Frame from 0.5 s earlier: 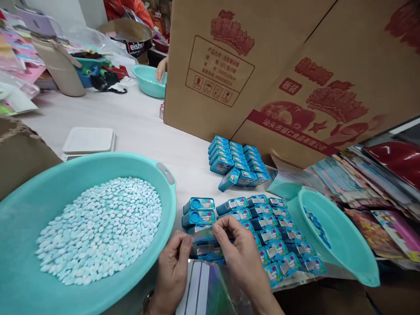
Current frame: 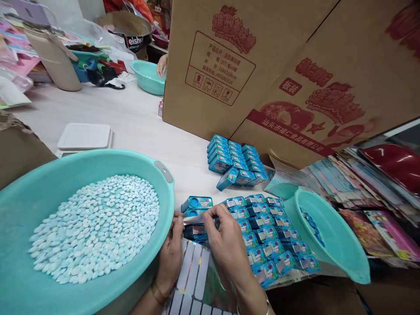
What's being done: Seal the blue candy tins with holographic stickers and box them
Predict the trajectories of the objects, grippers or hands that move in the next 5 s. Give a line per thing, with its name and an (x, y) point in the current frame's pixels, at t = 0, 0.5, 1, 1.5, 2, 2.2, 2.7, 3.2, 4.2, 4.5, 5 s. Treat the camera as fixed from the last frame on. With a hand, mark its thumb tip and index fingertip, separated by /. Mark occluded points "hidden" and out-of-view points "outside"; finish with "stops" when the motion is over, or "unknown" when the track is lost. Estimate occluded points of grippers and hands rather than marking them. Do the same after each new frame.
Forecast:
holographic sticker sheet: (198, 284) (198, 284) (198, 284) (198, 284) (198, 284) outside outside outside outside stops
holographic sticker strip: (193, 220) (194, 217) (193, 217) (193, 214) (200, 216) (200, 216) (200, 216) (200, 216) (200, 216) (200, 216) hidden
holographic sticker strip: hidden hidden hidden hidden hidden hidden outside outside (196, 257) (200, 245) (196, 205)
left hand: (181, 219)/(184, 215) (182, 211)/(187, 214) (182, 211)/(186, 215) (184, 213)/(185, 217) (186, 257)/(184, 249) (211, 307)/(210, 280) outside outside (190, 273)/(195, 252) (190, 239)/(191, 258) (188, 204)/(183, 211)
right hand: (207, 213)/(207, 222) (209, 209)/(207, 217) (207, 209)/(205, 217) (207, 212)/(205, 210) outside/(219, 291) outside outside outside (215, 249)/(217, 252) (212, 231)/(215, 237) (212, 203)/(210, 208)

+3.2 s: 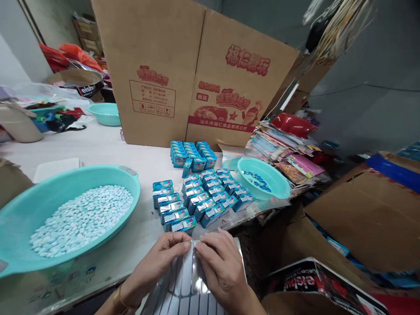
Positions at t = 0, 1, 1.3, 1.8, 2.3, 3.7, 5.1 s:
holographic sticker sheet: (192, 287) (138, 227) stops
holographic sticker strip: (187, 267) (151, 202) (153, 196) (156, 185) (156, 186) (159, 185) (156, 170)
left hand: (194, 243)/(192, 253) (144, 204)/(155, 207) (145, 194)/(151, 207) (146, 183)/(147, 191) (145, 185)/(145, 189) unknown
right hand: (205, 252)/(195, 246) (155, 188)/(160, 193) (156, 184)/(162, 189) (164, 178)/(164, 182) (165, 182)/(163, 185) (167, 184)/(166, 179) (169, 218)/(157, 194)

